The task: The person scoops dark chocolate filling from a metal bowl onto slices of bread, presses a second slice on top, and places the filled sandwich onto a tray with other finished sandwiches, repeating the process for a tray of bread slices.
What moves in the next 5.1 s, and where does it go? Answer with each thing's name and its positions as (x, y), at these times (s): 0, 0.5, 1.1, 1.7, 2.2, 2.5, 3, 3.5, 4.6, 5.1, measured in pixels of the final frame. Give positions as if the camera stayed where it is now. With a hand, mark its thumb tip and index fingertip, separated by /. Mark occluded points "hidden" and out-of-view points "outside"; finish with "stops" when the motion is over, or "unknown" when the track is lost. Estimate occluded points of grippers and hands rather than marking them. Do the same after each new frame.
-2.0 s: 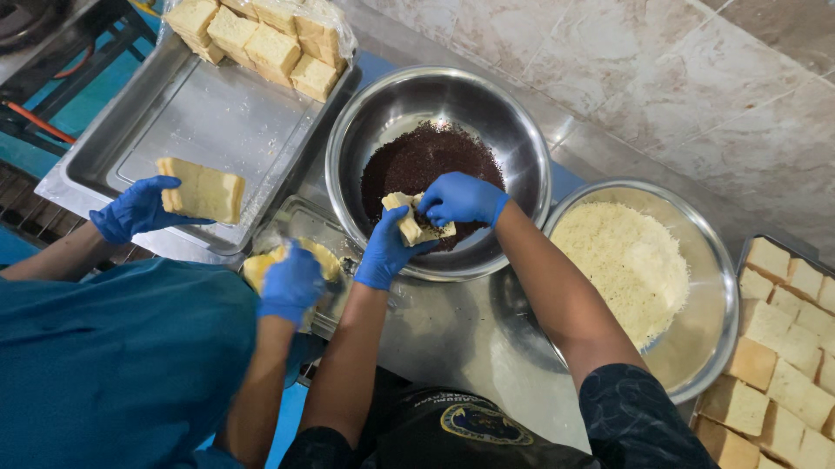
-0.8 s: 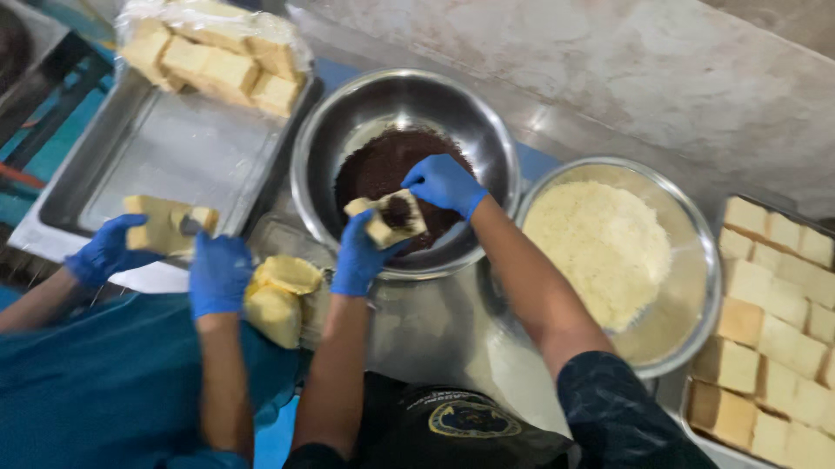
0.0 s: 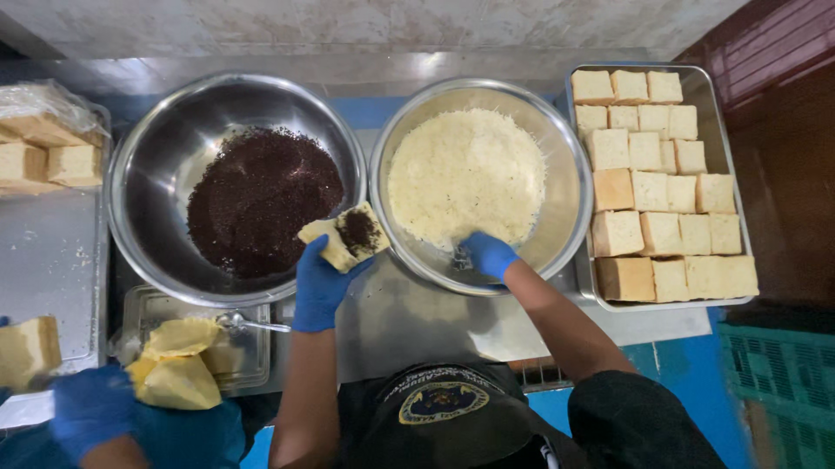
folded white bread sandwich: (346, 236) (399, 243) (434, 229) (446, 229) (441, 227) (432, 225) (430, 224) (440, 227) (465, 231) (677, 157)
left hand: (326, 244)/(340, 224) (383, 240)/(393, 222) (422, 225)/(418, 209) (435, 221)/(430, 205) (435, 222)/(428, 200) (422, 220)/(417, 202) (418, 220)/(413, 202) (430, 220)/(424, 204) (469, 224)/(452, 192) (467, 222)/(452, 203)
right hand: (471, 251)/(459, 244) (475, 265)/(464, 247) (485, 239)/(475, 234) (461, 221)/(452, 214) (469, 223)/(459, 218) (480, 223)/(471, 216) (459, 268)/(453, 263) (463, 220)/(459, 215) (477, 234)/(478, 217) (690, 155)/(688, 144)

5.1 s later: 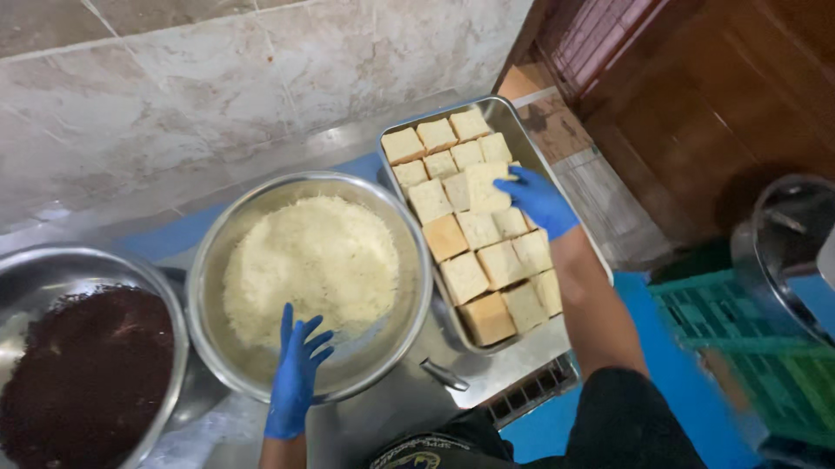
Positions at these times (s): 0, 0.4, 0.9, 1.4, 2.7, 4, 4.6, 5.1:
folded white bread sandwich: (489, 186) (491, 181) (463, 194) stops
left hand: (299, 328)/(288, 306) (306, 337)/(291, 321) (149, 444)/(158, 417) outside outside outside/(28, 392) outside outside/(3, 417)
right hand: (498, 182)/(500, 169) (491, 174)/(490, 172) (470, 144)/(468, 137) outside (139, 437)/(132, 427) (31, 389)/(21, 400) (111, 452)/(91, 456) (99, 390)/(100, 392)

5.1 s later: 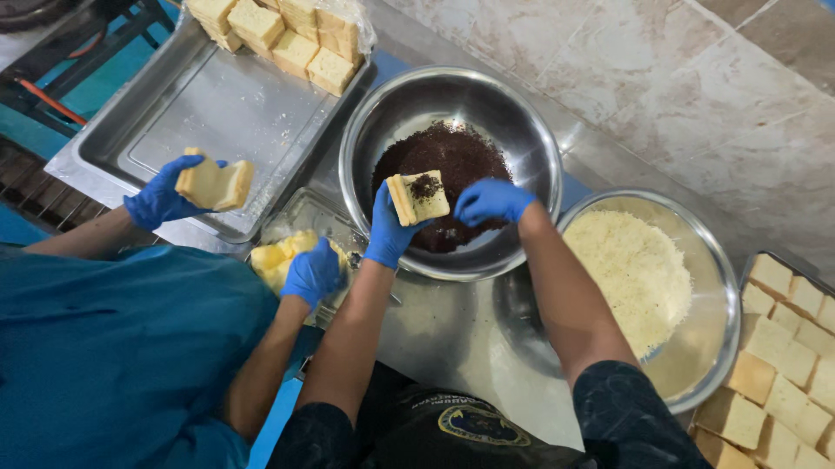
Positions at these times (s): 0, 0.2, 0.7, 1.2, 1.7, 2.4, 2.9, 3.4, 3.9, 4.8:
folded white bread sandwich: (417, 197) (432, 200) (435, 201) (436, 201) (435, 205) (486, 235) (534, 274) (548, 292) (561, 300) (583, 302)
left hand: (386, 179)/(413, 174) (401, 180)/(430, 178) (404, 178)/(433, 178) (406, 180)/(434, 179) (406, 183)/(433, 181) (469, 218)/(493, 213) (535, 280)/(536, 255) (527, 264)/(556, 268) (543, 277)/(567, 279) (567, 269)/(596, 282)
right hand: (460, 216)/(452, 216) (454, 196)/(447, 191) (454, 198)/(443, 193) (456, 190)/(446, 188) (455, 186)/(440, 182) (552, 312)/(541, 291) (557, 335)/(537, 319) (563, 342)/(549, 313) (543, 351)/(536, 337) (612, 314)/(603, 301)

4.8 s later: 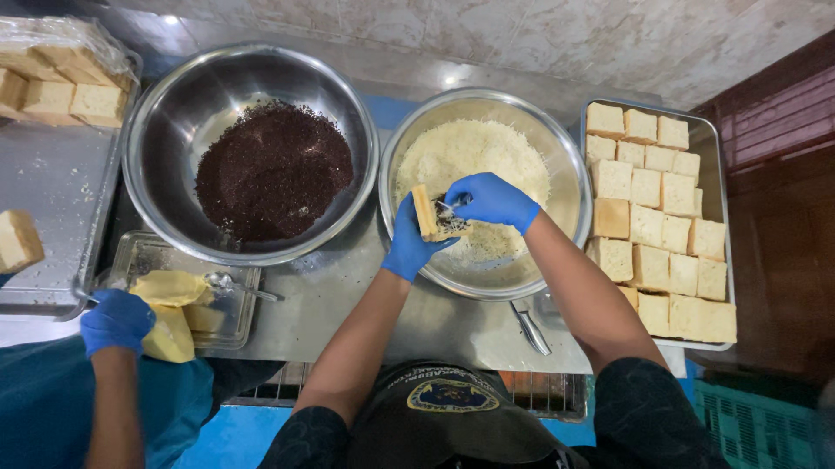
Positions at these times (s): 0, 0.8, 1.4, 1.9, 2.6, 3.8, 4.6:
folded white bread sandwich: (438, 215) (442, 215) (424, 213) (439, 219) (457, 226) (726, 204) (667, 193)
left hand: (409, 192)/(443, 192) (411, 194)/(441, 191) (393, 194)/(423, 188) (408, 198)/(439, 195) (434, 204)/(454, 203) (451, 227)/(447, 217) (294, 255)/(312, 239)
right hand: (459, 214)/(449, 206) (460, 199)/(452, 193) (457, 264)/(451, 259) (471, 223)/(465, 217) (481, 226)/(479, 211) (744, 206)/(743, 197) (674, 153)/(669, 143)

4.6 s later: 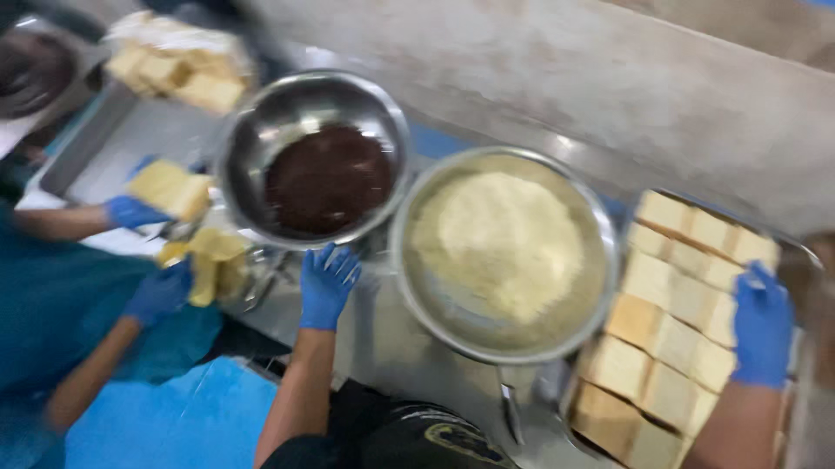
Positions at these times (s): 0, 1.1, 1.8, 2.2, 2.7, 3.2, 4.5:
folded white bread sandwich: (170, 190) (336, 243) (300, 237) (315, 217) (355, 198) (356, 193) (348, 192)
left hand: (309, 252)/(332, 244) (264, 220)/(297, 213) (251, 233)/(257, 211) (285, 221)/(259, 188) (282, 172)/(315, 169) (283, 168)/(320, 165) (271, 170)/(305, 163)
right hand: (743, 274)/(743, 262) (341, 199)/(345, 191) (309, 241)/(312, 230) (322, 235)/(323, 233) (304, 169)/(306, 167) (323, 164)/(322, 164) (319, 172)/(310, 167)

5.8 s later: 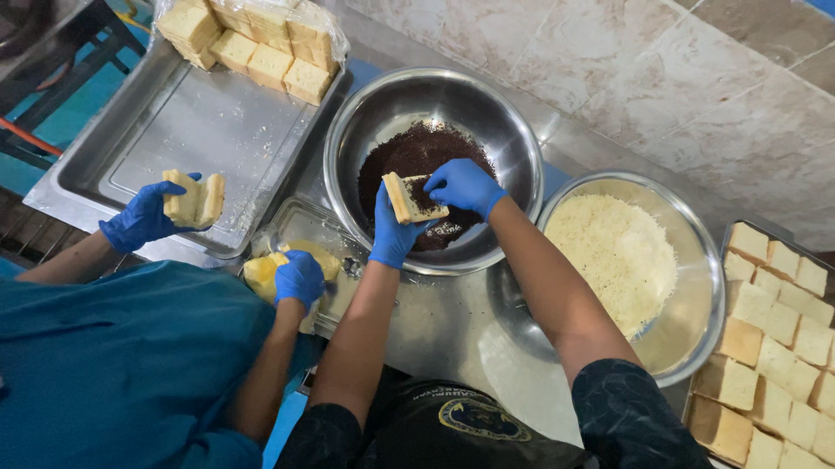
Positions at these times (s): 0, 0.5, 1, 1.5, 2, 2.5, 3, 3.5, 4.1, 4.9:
folded white bread sandwich: (415, 198) (406, 196) (421, 218) (521, 258) (561, 272) (578, 270) (591, 275) (592, 276) (595, 278) (568, 262)
left hand: (382, 181)/(417, 177) (389, 187)/(406, 176) (407, 213)/(414, 195) (511, 248)/(522, 234) (575, 298)/(562, 252) (560, 245)/(585, 250) (573, 250)/(596, 253) (573, 250)/(597, 253) (585, 259)/(600, 251) (549, 239)/(572, 236)
right hand: (437, 197)/(429, 189) (443, 182)/(434, 170) (564, 314)/(558, 299) (543, 314)/(533, 302) (529, 324)/(523, 310) (624, 282)/(617, 273) (620, 265)/(614, 255) (625, 267)/(621, 259) (616, 280)/(611, 267) (531, 325)/(529, 319)

